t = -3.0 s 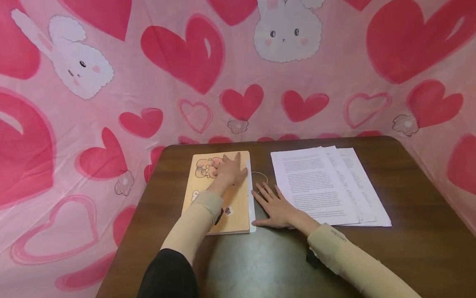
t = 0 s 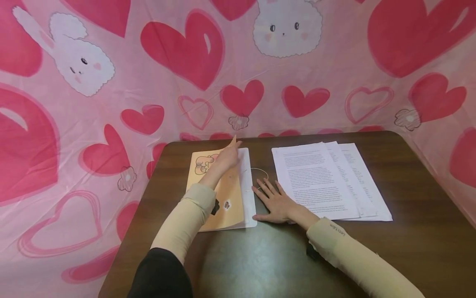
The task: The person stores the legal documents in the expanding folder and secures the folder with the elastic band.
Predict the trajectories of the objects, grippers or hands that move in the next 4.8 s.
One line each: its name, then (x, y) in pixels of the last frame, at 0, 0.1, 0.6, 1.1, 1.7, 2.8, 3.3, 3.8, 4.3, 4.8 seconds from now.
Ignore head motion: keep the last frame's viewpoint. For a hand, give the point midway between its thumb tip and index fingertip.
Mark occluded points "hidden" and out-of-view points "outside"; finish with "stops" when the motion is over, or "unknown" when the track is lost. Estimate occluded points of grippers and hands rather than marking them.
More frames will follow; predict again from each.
left hand: (240, 147) (238, 147) (237, 148) (238, 148) (235, 144) (224, 138) (215, 141) (209, 143) (205, 146) (194, 150)

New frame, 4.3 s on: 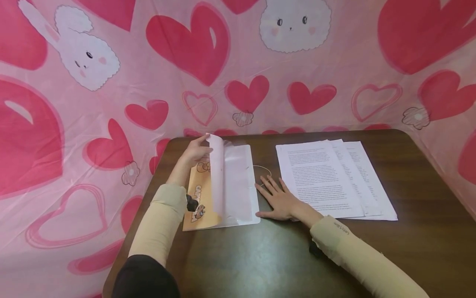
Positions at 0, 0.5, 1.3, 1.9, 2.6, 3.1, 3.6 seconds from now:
left hand: (209, 142) (198, 147) (190, 153) (187, 155) (192, 152) stops

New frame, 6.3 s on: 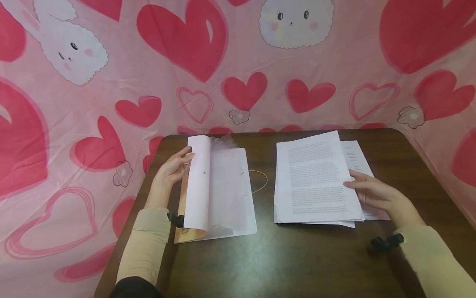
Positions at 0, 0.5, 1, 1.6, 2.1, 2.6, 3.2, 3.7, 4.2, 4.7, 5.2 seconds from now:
thick stack of printed documents: hidden hidden (289, 176) (277, 175) (279, 174) (280, 172) (252, 178) (244, 175) (245, 173) (243, 175) (241, 175)

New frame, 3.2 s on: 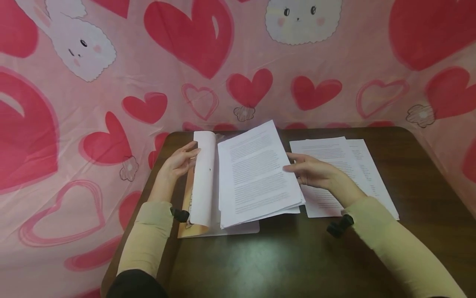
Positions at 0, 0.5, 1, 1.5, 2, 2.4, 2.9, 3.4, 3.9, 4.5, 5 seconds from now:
thick stack of printed documents: (256, 175) (248, 172) (249, 170) (247, 172) (245, 172) (238, 178) (231, 178) (234, 179) (233, 178) (232, 180) (232, 183)
left hand: (196, 146) (199, 145) (199, 145) (200, 145) (201, 144) (203, 145) (202, 145) (205, 145) stops
right hand: (282, 162) (273, 157) (271, 156) (270, 158) (268, 159) (261, 167) (252, 169) (249, 173) (249, 170) (240, 174) (237, 181)

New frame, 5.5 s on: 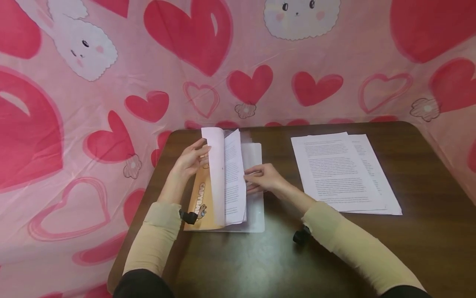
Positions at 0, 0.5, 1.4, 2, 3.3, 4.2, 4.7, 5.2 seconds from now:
thin stack of printed documents: (333, 171) (333, 171) (333, 171) (333, 171) (331, 172) (326, 169) (309, 173) (290, 177)
right hand: (245, 177) (289, 159) (339, 154) (355, 167) (365, 172) (364, 171) unknown

